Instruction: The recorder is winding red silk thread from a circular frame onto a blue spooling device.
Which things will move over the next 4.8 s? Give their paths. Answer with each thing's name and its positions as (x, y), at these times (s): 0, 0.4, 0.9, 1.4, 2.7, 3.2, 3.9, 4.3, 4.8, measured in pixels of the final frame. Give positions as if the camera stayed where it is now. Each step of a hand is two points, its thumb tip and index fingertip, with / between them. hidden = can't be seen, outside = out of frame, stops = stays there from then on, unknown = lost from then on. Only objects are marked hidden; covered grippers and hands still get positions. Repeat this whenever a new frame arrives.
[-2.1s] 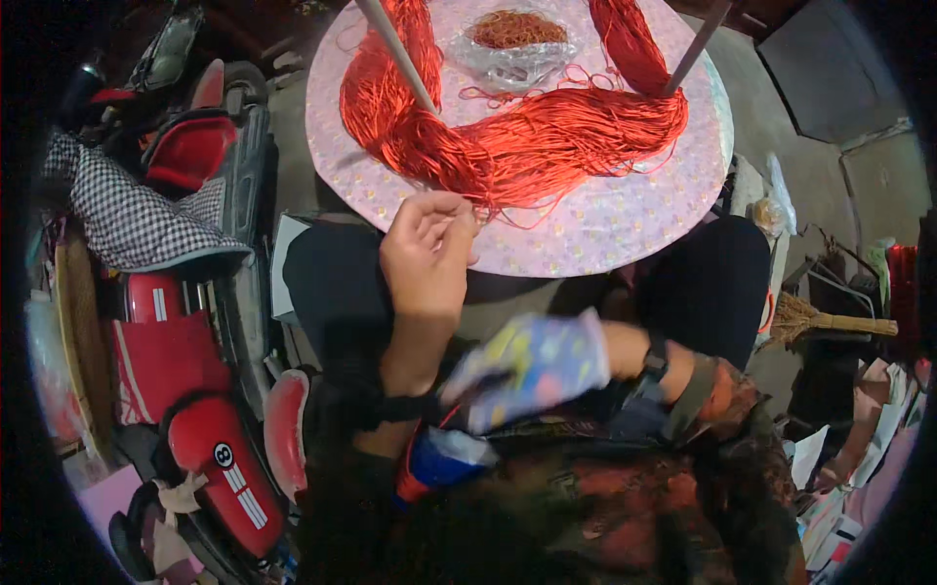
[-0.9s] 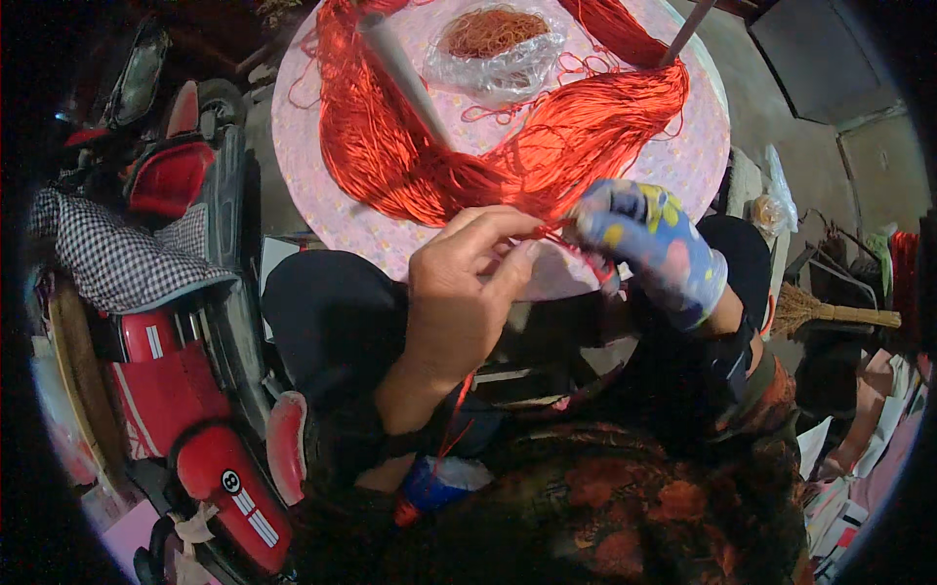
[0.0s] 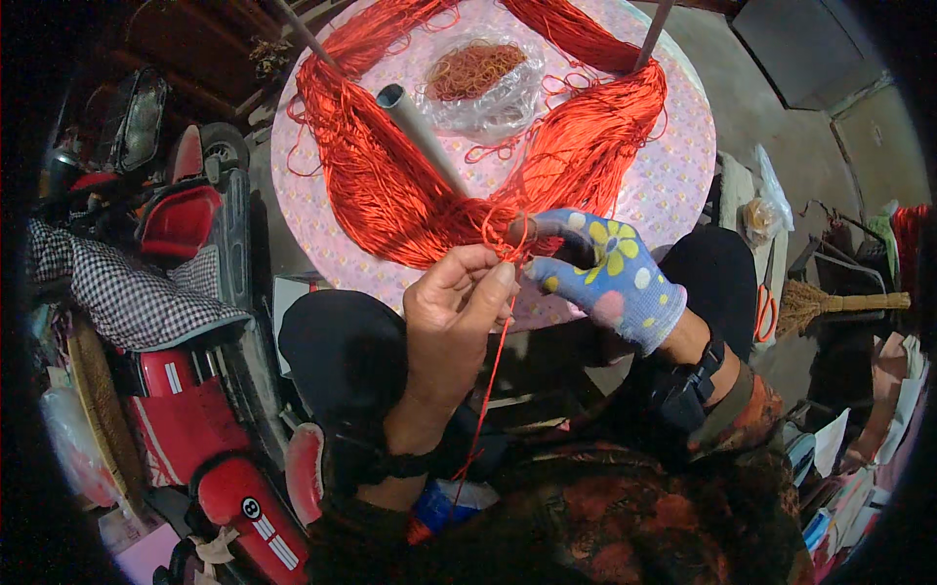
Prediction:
left hand: (504, 267)/(504, 262) (491, 271)/(494, 259) (492, 271)/(494, 252) (507, 280)/(499, 268) (518, 280)/(520, 273) (500, 286)/(509, 286) (459, 326)/(456, 358) (462, 348)/(450, 378) (478, 347)/(450, 378)
right hand: (538, 271)/(531, 240) (537, 253)/(537, 244) (563, 224)/(555, 196) (535, 285)/(527, 252) (761, 146)/(735, 121) (555, 269)/(545, 227) (575, 278)/(566, 262) (591, 241)/(592, 209) (556, 314)/(554, 289)

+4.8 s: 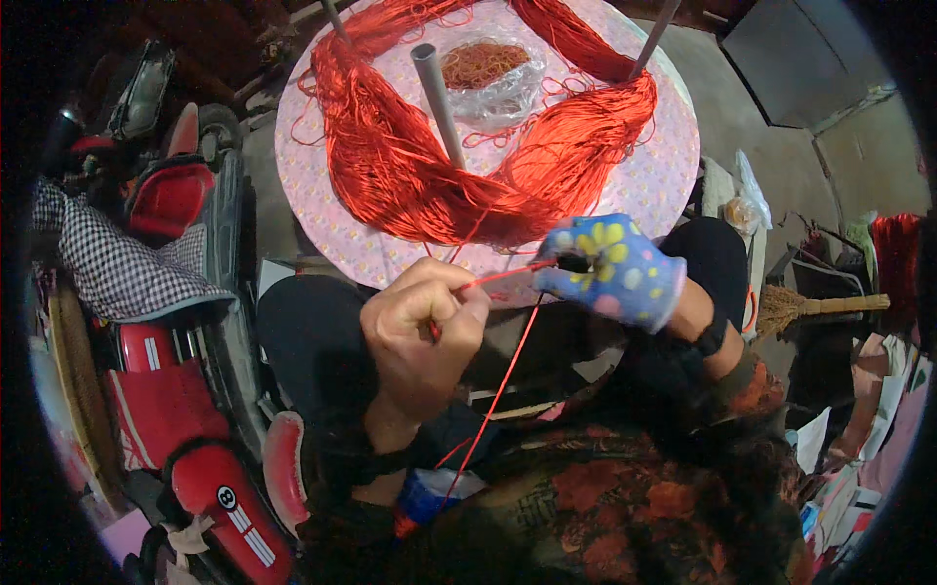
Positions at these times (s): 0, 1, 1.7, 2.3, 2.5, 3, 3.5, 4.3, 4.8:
skein of red silk thread: (483, 205) (491, 203) (495, 203) (465, 193) (477, 201) (488, 196) (485, 202) (478, 192) (474, 193)
left hand: (476, 302)/(447, 333) (411, 272)/(431, 288) (423, 323)/(418, 361) (456, 349)/(443, 382) (429, 296)/(421, 327) (490, 252)/(500, 265) (490, 266)/(493, 270) (521, 274)/(523, 280) (485, 266)/(475, 239)
right hand: (547, 281)/(545, 259) (667, 158)/(653, 156) (666, 211)/(662, 172) (495, 238)/(479, 218) (522, 280)/(500, 262) (540, 331)/(500, 316) (550, 196)/(554, 192) (496, 207)/(507, 223) (517, 202)/(518, 201)

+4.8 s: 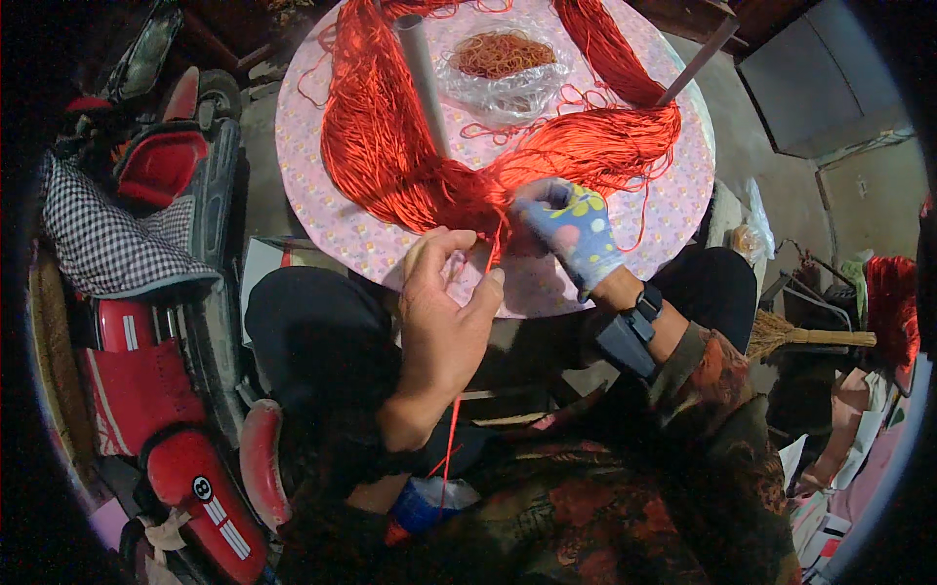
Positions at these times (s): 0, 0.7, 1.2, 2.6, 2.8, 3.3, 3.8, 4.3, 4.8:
blue spool with wound red thread: (425, 507) (425, 507) (425, 507) (425, 507) (425, 507) (425, 507) (425, 507) (425, 507) (402, 516)
skein of red silk thread: (476, 193) (483, 198) (490, 202) (495, 201) (490, 204) (517, 203) (503, 192) (490, 204) (483, 215)
left hand: (480, 273)/(472, 243) (471, 268)/(489, 268) (453, 264)/(473, 260) (448, 257)/(466, 253) (442, 258)/(461, 253) (520, 311)/(531, 314) (529, 337)/(531, 337) (366, 455)/(361, 436) (402, 550)/(365, 499)
right hand: (520, 207)/(521, 205) (575, 169)/(555, 171) (601, 252)/(587, 250) (797, 433)/(787, 393) (788, 433)/(778, 407) (787, 27)/(769, 9) (550, 373)/(520, 254) (625, 407)/(607, 408) (579, 390)/(554, 343)

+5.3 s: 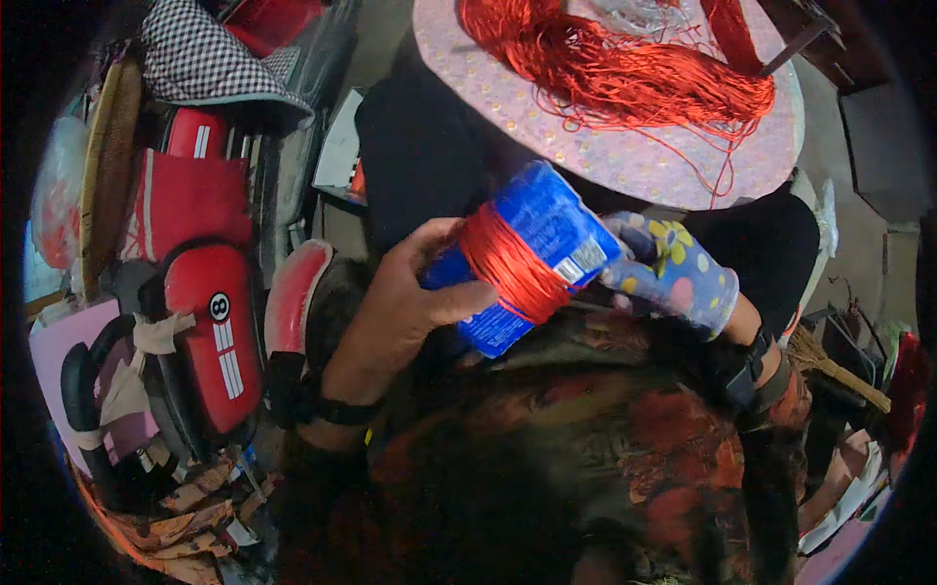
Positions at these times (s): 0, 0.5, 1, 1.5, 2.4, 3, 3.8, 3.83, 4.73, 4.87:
blue spool with wound red thread: (520, 260) (572, 268) (541, 168) (461, 129) (561, 288) (617, 256) (622, 104) (645, 124) (630, 360) (630, 210)
skein of red silk thread: (615, 76) (625, 81) (642, 74) (680, 68) (658, 75) (670, 89) (681, 68) (689, 64) (703, 61) (693, 64)
round pink winding frame with posts: (622, 44) (622, 44) (622, 44) (622, 44) (622, 44) (658, 47) (664, 31) (672, 32) (675, 20) (676, 20)
left hand: (498, 284)/(481, 229) (536, 302)/(533, 239) (452, 181)/(479, 150) (322, 165)/(421, 138) (504, 285)/(505, 225) (573, 255)/(558, 225) (503, 138)/(509, 107) (546, 154)/(528, 116) (518, 358)/(574, 270) (452, 228)/(513, 141)
right hand: (602, 282)/(589, 250) (632, 305)/(639, 253) (592, 290)/(589, 284) (592, 138)/(592, 72) (612, 224)/(601, 208) (637, 304)/(628, 289) (663, 295)/(661, 286) (649, 314)/(649, 300) (682, 227)/(674, 210) (673, 237)/(662, 224)

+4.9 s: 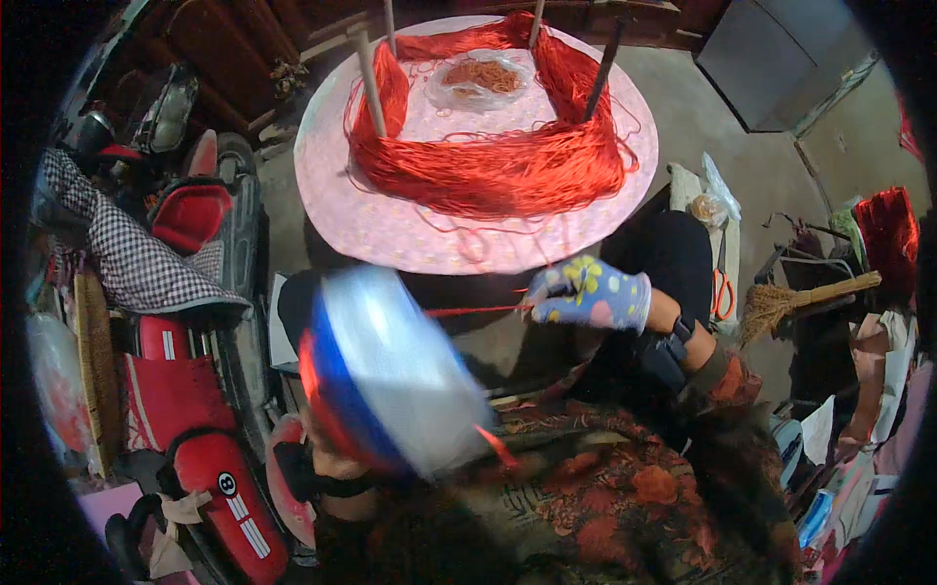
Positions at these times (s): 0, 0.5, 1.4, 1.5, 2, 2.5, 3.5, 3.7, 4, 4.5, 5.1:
blue spool with wound red thread: (392, 377) (461, 405) (165, 443) (178, 352) (283, 409) (255, 398) (241, 481) (226, 421) (270, 356) (180, 493) (433, 341)
skein of red silk thread: (490, 173) (464, 198) (430, 189) (460, 181) (462, 186) (457, 193) (462, 198) (475, 197) (483, 182) (463, 158) (518, 187)
round pink winding frame with posts: (477, 127) (466, 139) (433, 137) (460, 126) (462, 133) (473, 141) (473, 141) (473, 141) (478, 132) (497, 127) (527, 128)
left hand: (343, 404)/(370, 323) (440, 416)/(445, 373) (173, 429)/(188, 403) (177, 389)/(198, 341) (234, 415)/(275, 353) (254, 420)/(269, 373) (264, 446)/(284, 413) (244, 438)/(259, 392) (255, 390)/(277, 353) (217, 454)/(237, 441) (423, 382)/(400, 337)
right hand: (534, 324)/(524, 316) (484, 415)/(486, 400) (442, 332)/(447, 314) (462, 327)/(458, 311) (472, 287)/(453, 260) (509, 224)/(496, 212) (512, 195)/(509, 185) (546, 201)/(550, 193) (573, 168)/(584, 139) (502, 272)/(478, 195) (556, 419)/(528, 408)

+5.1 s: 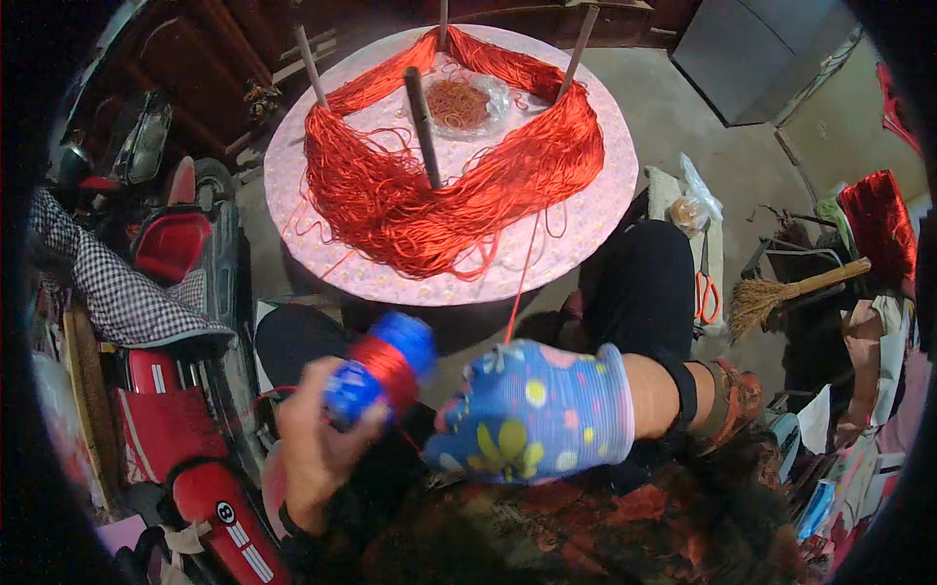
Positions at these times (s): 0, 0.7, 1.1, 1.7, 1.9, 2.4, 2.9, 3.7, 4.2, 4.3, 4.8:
blue spool with wound red thread: (381, 371) (317, 312) (281, 469) (406, 323) (428, 326) (452, 383) (243, 470) (365, 324) (334, 322) (414, 381) (275, 299)
skein of red silk thread: (447, 216) (447, 206) (424, 227) (388, 208) (388, 220) (380, 219) (395, 198) (418, 194) (418, 209) (419, 216) (422, 226)
round pink winding frame with posts: (452, 152) (454, 160) (433, 167) (383, 189) (375, 202) (361, 215) (374, 173) (399, 166) (403, 179) (404, 184) (422, 175)
left hand: (373, 411)/(349, 369) (319, 364)/(278, 324) (320, 427)/(302, 372) (372, 341)/(383, 307) (417, 336)/(404, 312) (441, 379)/(435, 348) (249, 465)/(281, 414) (300, 353)/(328, 307) (331, 351)/(303, 317) (392, 398)/(379, 356) (249, 342)/(240, 310)
right hand: (492, 456)/(461, 446) (550, 376)/(529, 367) (514, 326)/(504, 322) (483, 364)/(474, 355) (494, 373)/(493, 360) (446, 346)/(454, 335) (493, 328)/(485, 329) (478, 344)/(457, 338) (484, 391)/(475, 385) (466, 397)/(460, 387) (468, 344)/(464, 359)

